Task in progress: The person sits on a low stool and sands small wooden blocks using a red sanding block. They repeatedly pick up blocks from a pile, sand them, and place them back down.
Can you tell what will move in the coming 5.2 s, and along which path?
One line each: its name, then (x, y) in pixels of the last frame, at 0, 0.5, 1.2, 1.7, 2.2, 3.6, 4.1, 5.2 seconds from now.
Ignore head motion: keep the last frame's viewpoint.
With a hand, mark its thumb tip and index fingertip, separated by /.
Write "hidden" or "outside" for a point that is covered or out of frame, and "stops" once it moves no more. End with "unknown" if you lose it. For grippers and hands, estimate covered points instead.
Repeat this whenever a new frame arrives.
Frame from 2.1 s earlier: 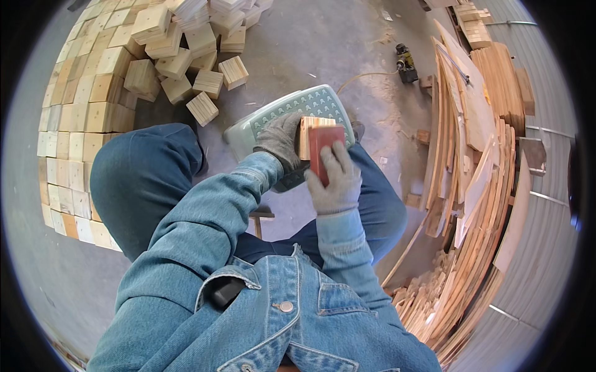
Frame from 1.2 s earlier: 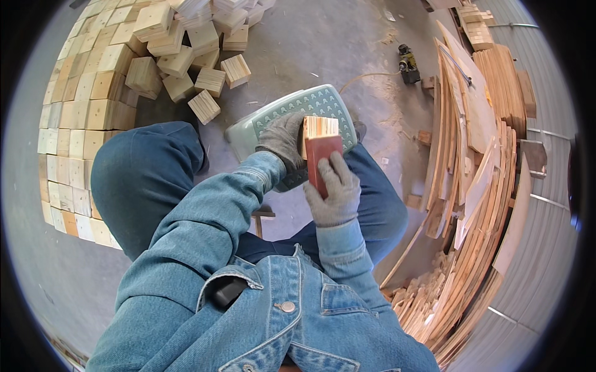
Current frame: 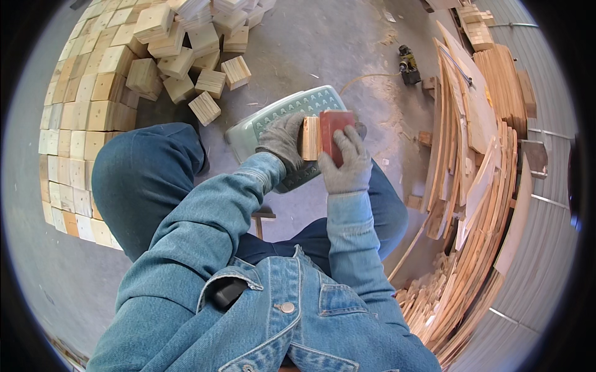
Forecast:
layered wooden block: (319, 138) (320, 138) (321, 141) (316, 137) (310, 132) (302, 113) (307, 114) (318, 129)
red sanding block: (338, 139) (339, 173) (350, 125) (356, 150) (341, 143) (338, 147) (343, 146) (327, 161)
left hand: (312, 153)/(305, 115) (310, 154)/(303, 114) (313, 158)/(307, 117) (314, 157)/(305, 114) (305, 156)/(293, 114) (294, 141)/(279, 103) (318, 134)/(304, 96) (310, 143)/(303, 106)
right hand: (323, 157)/(337, 134) (322, 195)/(337, 171) (341, 134)/(354, 118) (345, 157)/(360, 143) (333, 151)/(345, 136) (330, 159)/(342, 140) (330, 169)/(346, 143) (313, 183)/(325, 159)

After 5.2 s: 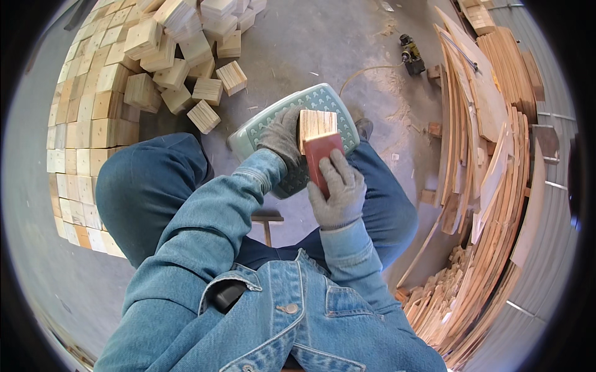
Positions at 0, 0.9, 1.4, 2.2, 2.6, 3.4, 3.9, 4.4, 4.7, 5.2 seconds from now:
red sanding block: (326, 163) (338, 122) (328, 167) (320, 170) (324, 102) (328, 99) (330, 165) (344, 125) (341, 172) (346, 113)
right hand: (313, 186)/(324, 161) (325, 139)/(337, 113) (313, 190)/(326, 161) (308, 195)/(316, 168) (311, 126)/(321, 100) (315, 118)/(327, 95) (320, 189)/(328, 164) (331, 143)/(342, 117) (327, 194)/(339, 170) (332, 132)/(345, 108)

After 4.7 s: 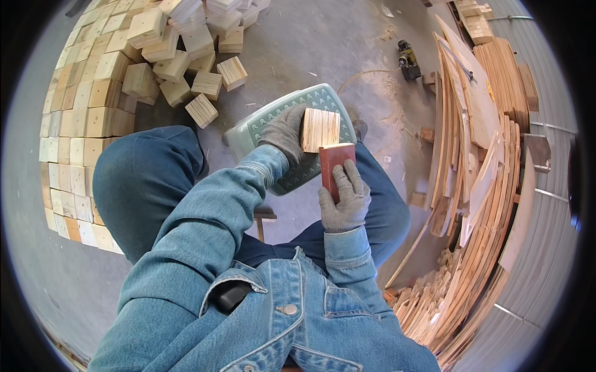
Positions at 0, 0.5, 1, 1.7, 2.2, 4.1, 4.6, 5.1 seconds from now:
red sanding block: (338, 171) (346, 114) (344, 145) (342, 166) (351, 112) (346, 145) (349, 139) (346, 150)
right hand: (324, 192)/(337, 169) (330, 132)/(344, 109) (329, 162)/(342, 137) (327, 185)/(340, 161) (336, 128)/(349, 107) (332, 159)/(346, 136) (334, 155)/(346, 133) (329, 167)/(345, 143)

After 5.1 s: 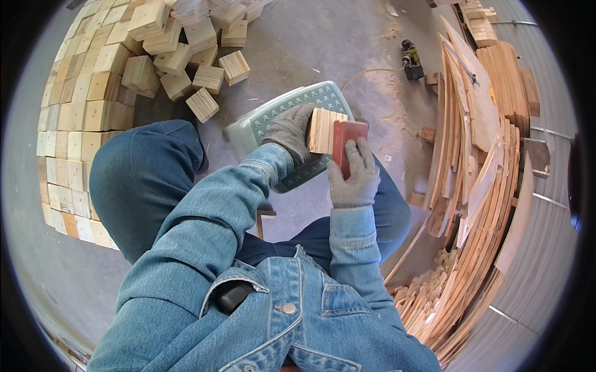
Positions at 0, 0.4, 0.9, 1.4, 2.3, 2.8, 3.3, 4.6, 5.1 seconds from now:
red sanding block: (350, 150) (352, 136) (351, 142) (352, 128) (354, 138) (351, 147) (355, 120) (341, 151) (350, 126)
right hand: (333, 166)/(350, 143) (338, 152)/(351, 132) (333, 159)/(350, 136) (336, 146)/(352, 124) (341, 154)/(354, 132) (335, 166)/(351, 143) (343, 138)/(356, 116) (325, 171)/(339, 144) (335, 143)/(349, 122)

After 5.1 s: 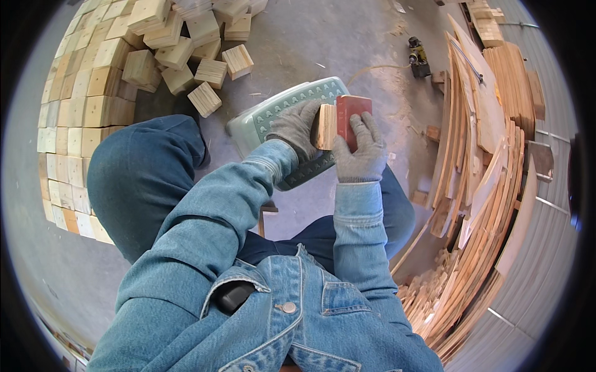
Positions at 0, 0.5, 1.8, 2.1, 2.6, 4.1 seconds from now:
red sanding block: (354, 123) (346, 149) (342, 139) (363, 109) (327, 153) (354, 122)
right hand: (338, 141)/(353, 119) (329, 168)/(344, 143) (327, 157)/(342, 134) (349, 125)/(364, 104) (313, 176)/(325, 149) (338, 141)/(354, 119)

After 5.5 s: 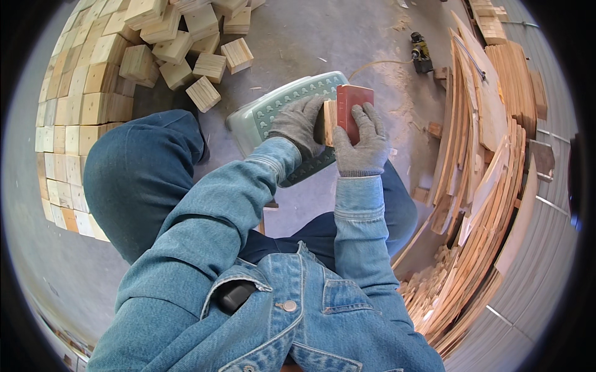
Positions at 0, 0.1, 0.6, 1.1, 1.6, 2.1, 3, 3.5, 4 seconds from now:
layered wooden block: (335, 124) (335, 123) (334, 124) (334, 123) (334, 123) (338, 123) (337, 117) (296, 14) (90, 187)
red sanding block: (355, 113) (355, 113) (355, 114) (354, 113) (355, 114) (357, 114) (375, 136) (398, 133) (405, 149)
left hand: (327, 143)/(321, 97) (327, 143)/(321, 97) (327, 146)/(319, 97) (329, 144)/(320, 98) (336, 146)/(322, 95) (343, 141)/(331, 101) (330, 132)/(326, 99) (327, 80)/outside (112, 207)/(76, 173)
right hand: (338, 131)/(354, 110) (338, 130)/(354, 110) (337, 132)/(354, 110) (337, 130)/(355, 109) (337, 128)/(353, 109) (343, 129)/(360, 110) (371, 137)/(383, 125) (398, 134)/(401, 124) (412, 152)/(413, 141)

